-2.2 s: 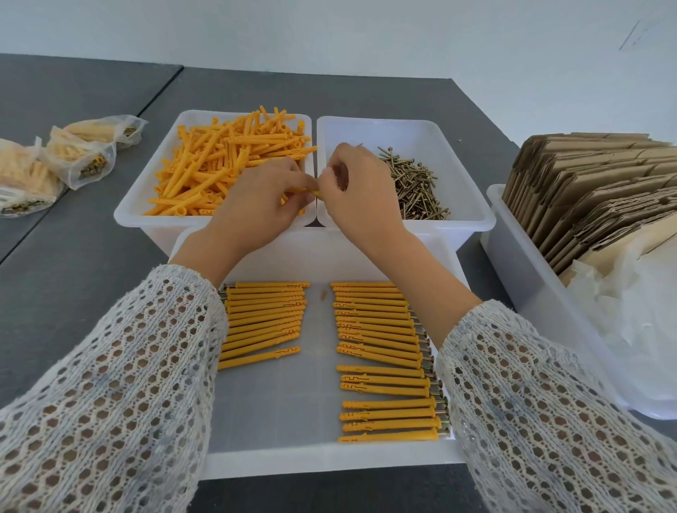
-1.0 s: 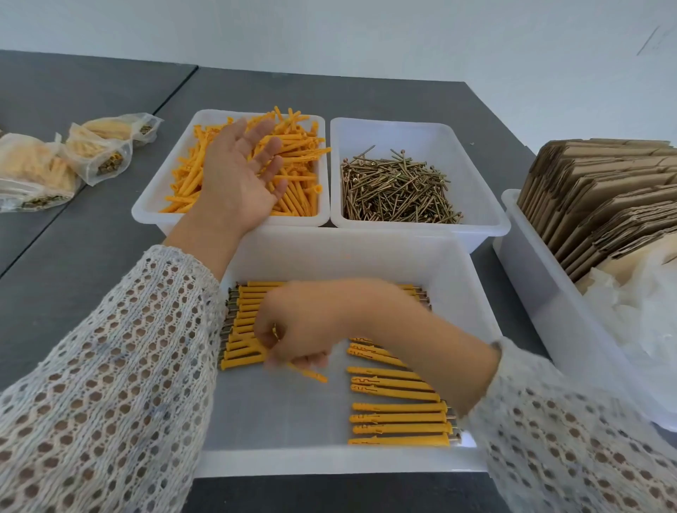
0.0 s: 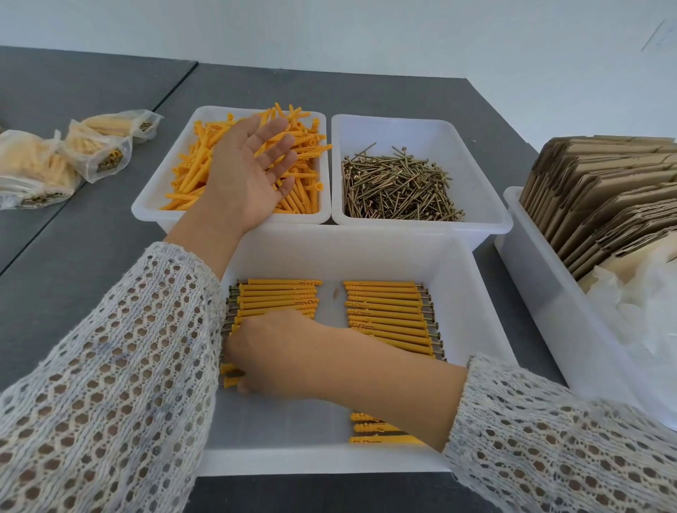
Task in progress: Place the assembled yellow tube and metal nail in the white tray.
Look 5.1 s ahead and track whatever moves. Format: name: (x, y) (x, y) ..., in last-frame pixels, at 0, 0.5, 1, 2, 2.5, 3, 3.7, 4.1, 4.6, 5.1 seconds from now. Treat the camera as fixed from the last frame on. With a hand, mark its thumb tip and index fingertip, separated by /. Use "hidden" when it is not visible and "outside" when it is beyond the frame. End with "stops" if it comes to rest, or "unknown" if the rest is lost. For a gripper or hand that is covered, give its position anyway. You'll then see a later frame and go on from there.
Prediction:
yellow plastic tube: (233, 381) (248, 368) (272, 364) stops
metal nail: hidden hidden hidden hidden hidden (398, 149) (360, 163) (360, 135) (353, 153) (363, 155)
left hand: (265, 122)/(290, 125) (285, 154)/(297, 155) (296, 181)/(296, 181) (304, 193)/(301, 195) (289, 177)/(290, 183) (286, 160)/(278, 132) (318, 166)/(309, 185) (313, 163)/(309, 183) (318, 171)/(313, 190) (319, 168)/(317, 188)
right hand: (244, 365)/(249, 358) (234, 345)/(263, 334) (384, 175)/(396, 180) (383, 202)/(395, 208) (391, 191)/(396, 204) (399, 159)/(400, 139) (378, 149)/(389, 140) (365, 148)/(364, 149) (340, 157)/(345, 154) (368, 149)/(355, 158)

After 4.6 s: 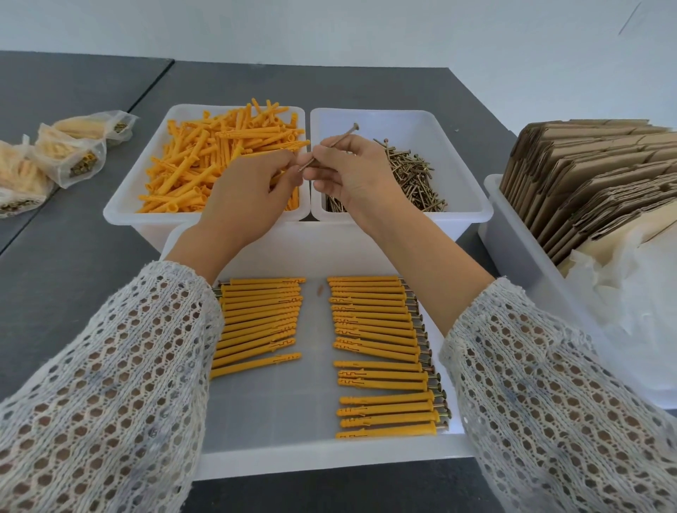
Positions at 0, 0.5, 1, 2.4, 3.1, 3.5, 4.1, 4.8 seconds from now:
yellow plastic tube: (281, 176) (278, 172) (277, 176) (278, 178) (279, 169) (271, 343) (218, 381) (256, 367)
metal nail: (329, 147) (340, 148) (326, 150) (330, 151) (290, 120) hidden hidden hidden
left hand: (295, 167)/(290, 186) (295, 163)/(294, 184) (296, 165)/(293, 185) (297, 167)/(297, 185) (284, 135)/(306, 144) (237, 110)/(275, 129) (245, 130)/(260, 127) (273, 174)/(270, 171)
right hand: (316, 151)/(320, 147) (344, 142)/(331, 152) (324, 149)/(313, 158) (321, 153)/(311, 162) (289, 164)/(281, 165) (260, 331)/(269, 332) (224, 362)/(235, 348) (381, 185)/(385, 187)

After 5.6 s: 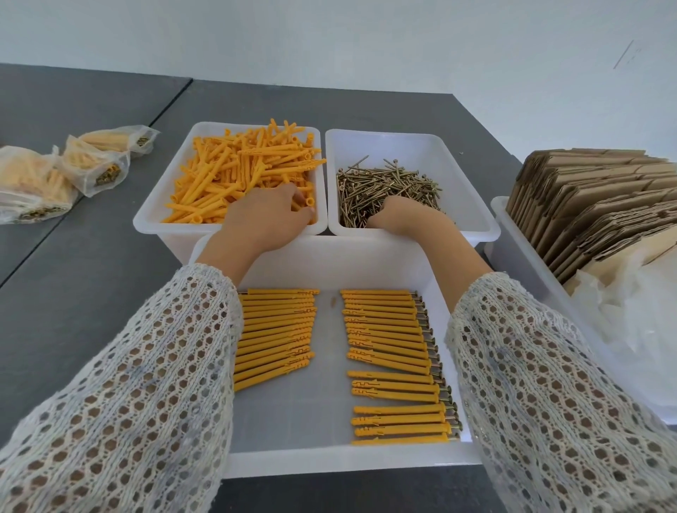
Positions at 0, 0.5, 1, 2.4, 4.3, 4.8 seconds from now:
yellow plastic tube: hidden (291, 196) (280, 175) (301, 184) hidden hidden
left hand: (311, 206)/(301, 199) (301, 193)/(298, 189) (272, 183)/(278, 155) (315, 175)/(289, 205) (259, 166)/(277, 157) (267, 167)/(287, 163)
right hand: (373, 223)/(385, 227) (378, 218)/(390, 216) (361, 218)/(366, 228) (362, 157)/(354, 163) unknown

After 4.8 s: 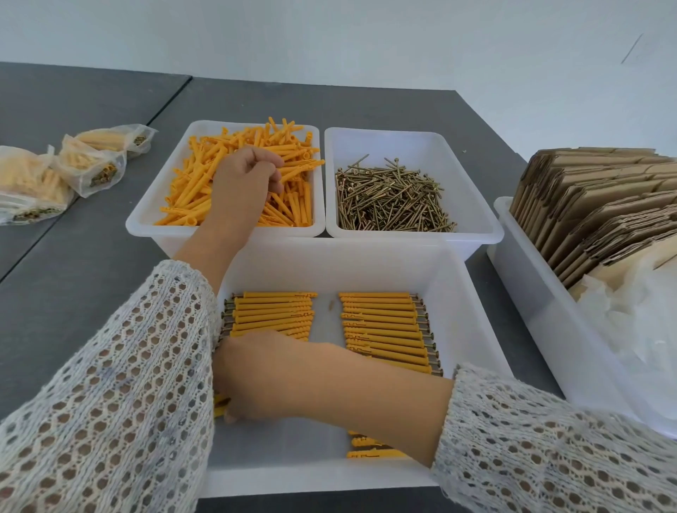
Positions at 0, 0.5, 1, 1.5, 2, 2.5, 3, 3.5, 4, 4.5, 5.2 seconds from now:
yellow plastic tube: hidden hidden hidden hidden (283, 190) (294, 183) (302, 187) (306, 193) (313, 195) (315, 193) (319, 196)
metal nail: hidden hidden hidden hidden hidden hidden hidden (365, 158) (344, 183) (361, 166) hidden
left hand: (263, 167)/(283, 163) (276, 177)/(292, 178) (284, 187)/(288, 197) (297, 198)/(303, 198) (288, 192)/(292, 188) (284, 192)/(290, 173) (292, 189)/(304, 204) (322, 181)/(299, 212) (314, 179)/(301, 211) (312, 177)/(299, 208) (315, 182)/(306, 210)

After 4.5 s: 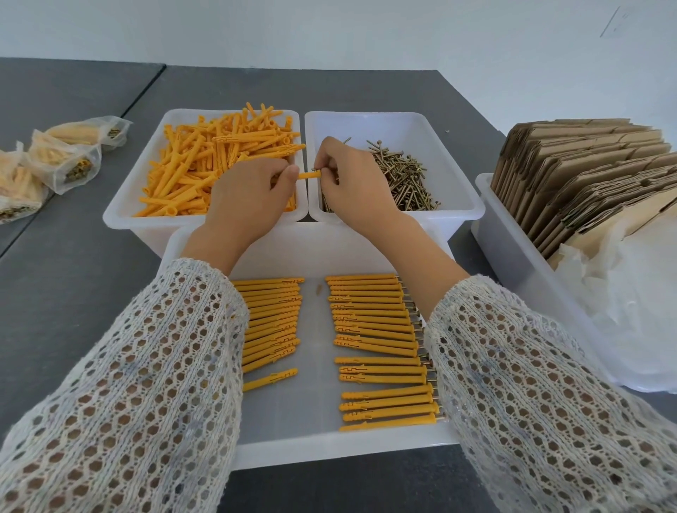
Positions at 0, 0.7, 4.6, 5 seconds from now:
yellow plastic tube: (296, 177) (300, 180) hidden (264, 389)
left hand: (292, 161)/(281, 193) (295, 166)/(288, 195) (265, 161)/(284, 177) (267, 165)/(285, 181)

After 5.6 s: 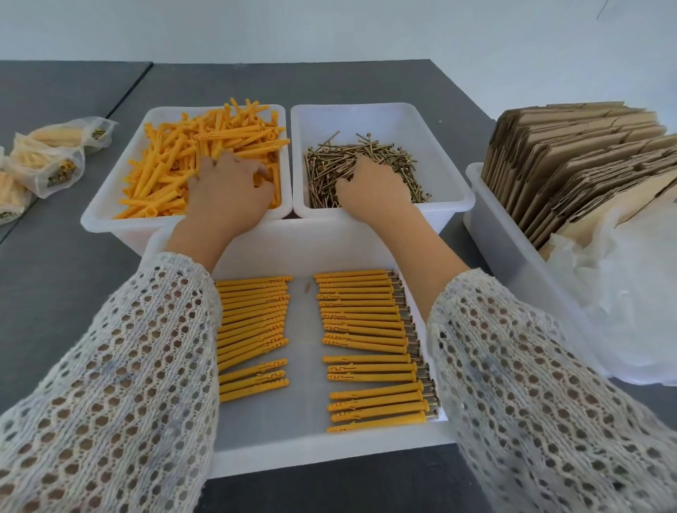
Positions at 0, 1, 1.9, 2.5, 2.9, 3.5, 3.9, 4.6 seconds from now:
yellow plastic tube: hidden hidden hidden hidden (276, 181) (254, 135) (276, 145) (294, 162)
metal nail: hidden hidden hidden (364, 144) (337, 146) (325, 142) (329, 145) (350, 138)
left hand: (263, 182)/(264, 171) (273, 184)/(274, 184) (270, 178)/(287, 173) (275, 182)/(289, 183) (271, 166)/(284, 167) (260, 132)/(259, 152) (271, 147)/(257, 155) (289, 173)/(292, 161)
right hand: (350, 183)/(356, 185) (345, 192)/(351, 200) (349, 198)/(353, 192) (356, 149)/(355, 152) (333, 142)/(333, 143) (321, 145)/(318, 149) (333, 139)/(319, 147) (345, 134)/(333, 140)

